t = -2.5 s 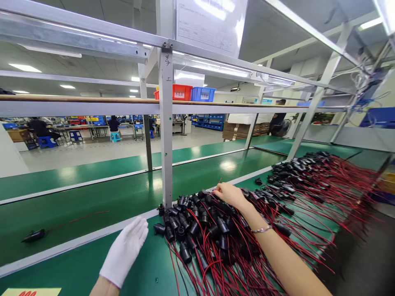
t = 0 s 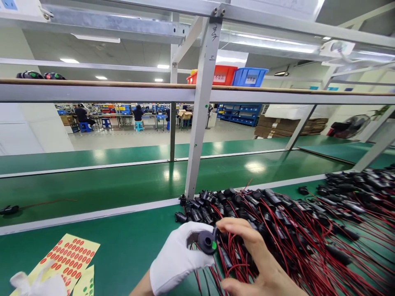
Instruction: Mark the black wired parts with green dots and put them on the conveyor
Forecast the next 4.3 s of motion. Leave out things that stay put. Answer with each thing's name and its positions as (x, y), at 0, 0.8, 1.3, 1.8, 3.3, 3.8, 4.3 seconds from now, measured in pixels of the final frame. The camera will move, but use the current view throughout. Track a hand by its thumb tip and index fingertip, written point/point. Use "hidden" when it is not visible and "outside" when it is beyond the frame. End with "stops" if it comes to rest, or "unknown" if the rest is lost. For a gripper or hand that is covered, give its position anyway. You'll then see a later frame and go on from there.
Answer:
black wired pump part: (207, 242) (187, 218) (129, 204) (72, 191) stops
black wired pump part: hidden hidden hidden (234, 190) (215, 254) (208, 240) (201, 226)
left hand: (214, 265)/(213, 235) (192, 218)/(194, 215) unknown
right hand: (222, 269)/(223, 231) (216, 234)/(211, 224) (256, 212)/(257, 216) (235, 181)/(237, 181) (219, 270)/(216, 253) unknown

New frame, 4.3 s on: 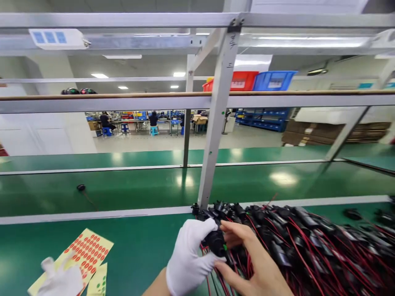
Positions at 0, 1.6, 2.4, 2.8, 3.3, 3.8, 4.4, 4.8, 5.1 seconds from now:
black wired pump part: (214, 241) (91, 201) stops
black wired pump part: hidden hidden (214, 235) (222, 260) (137, 225) (163, 239) (168, 247) (181, 271) (187, 281)
right hand: (222, 253)/(221, 224) (219, 210)/(221, 204) (226, 262)/(223, 272) (238, 275)/(237, 262) (232, 254)/(232, 262) (208, 242)/(211, 239) (205, 241)/(208, 240) (206, 255)/(206, 265) (204, 276)/(200, 286)

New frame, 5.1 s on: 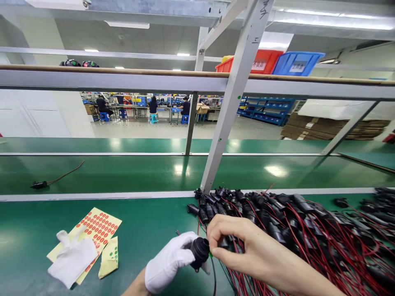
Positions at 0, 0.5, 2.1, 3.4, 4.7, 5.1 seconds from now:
black wired pump part: (199, 251) (202, 252) (220, 259) (223, 252) (114, 183) (95, 183)
left hand: (202, 255)/(201, 259) (205, 261)/(202, 263) (215, 262)/(220, 272) (219, 266)/(214, 244) (132, 167)/(134, 168) (193, 211)/(199, 221)
right hand: (216, 247)/(214, 255) (222, 254)/(219, 262) (210, 277)/(214, 264) (218, 282)/(216, 229) (192, 214)/(194, 210) (196, 213)/(197, 217)

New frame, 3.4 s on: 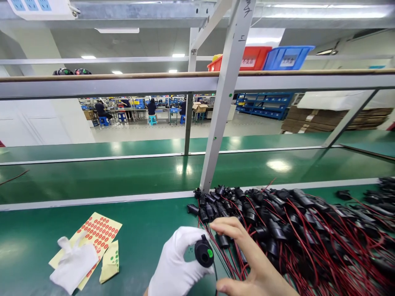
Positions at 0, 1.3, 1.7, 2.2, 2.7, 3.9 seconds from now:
black wired pump part: (204, 252) (111, 187) (88, 189) stops
black wired pump part: (193, 210) (193, 210) (188, 209) (199, 233) (201, 236) (196, 247)
left hand: (216, 266)/(210, 244) (130, 171)/(133, 172) (191, 211)/(198, 221) (208, 256)/(207, 227) (215, 263)/(204, 236) (208, 267)/(204, 249)
right hand: (214, 282)/(210, 229) (192, 215)/(195, 211) (195, 213)/(196, 217) (205, 241)/(207, 252) (218, 256)/(218, 235) unknown

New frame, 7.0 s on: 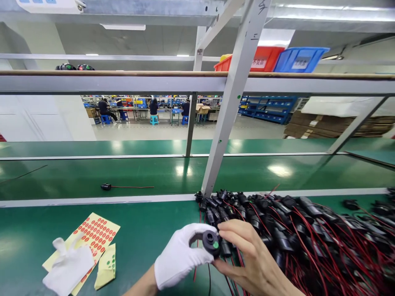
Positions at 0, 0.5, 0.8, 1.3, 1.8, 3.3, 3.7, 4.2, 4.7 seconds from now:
black wired pump part: (210, 242) (218, 253) (216, 251) (207, 247) (209, 246) hidden (104, 186) stops
black wired pump part: (199, 197) (199, 197) (199, 197) (199, 197) (199, 197) (198, 197) (193, 220) (212, 245) (212, 250)
left hand: (217, 259)/(215, 233) (222, 275)/(226, 248) (220, 263)/(222, 249) (199, 231)/(221, 267) (218, 267)/(213, 237) unknown
right hand: (219, 248)/(220, 233) (224, 265)/(220, 263) (220, 263)/(217, 255) (219, 247)/(210, 240) (223, 264)/(221, 235) (193, 197)/(195, 191) (195, 223)/(189, 211) (214, 266)/(216, 239) (214, 263)/(211, 246)

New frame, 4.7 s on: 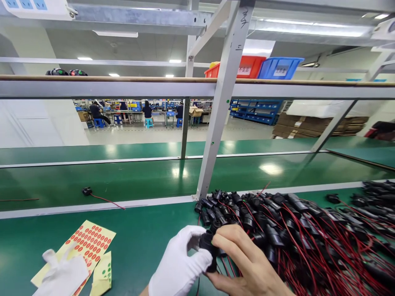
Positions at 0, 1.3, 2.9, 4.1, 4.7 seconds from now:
black wired pump part: (208, 250) (221, 267) (121, 189) (95, 191) (95, 191)
black wired pump part: (199, 206) (199, 206) (198, 206) (205, 243) (203, 238)
left hand: (213, 252)/(209, 239) (215, 289)/(218, 264) (133, 174)/(135, 175) (207, 255)/(209, 244) (192, 226)/(213, 251)
right hand: (210, 262)/(207, 246) (223, 295)/(222, 246) (190, 202)/(192, 196) (215, 255)/(203, 245) (205, 241)/(203, 229)

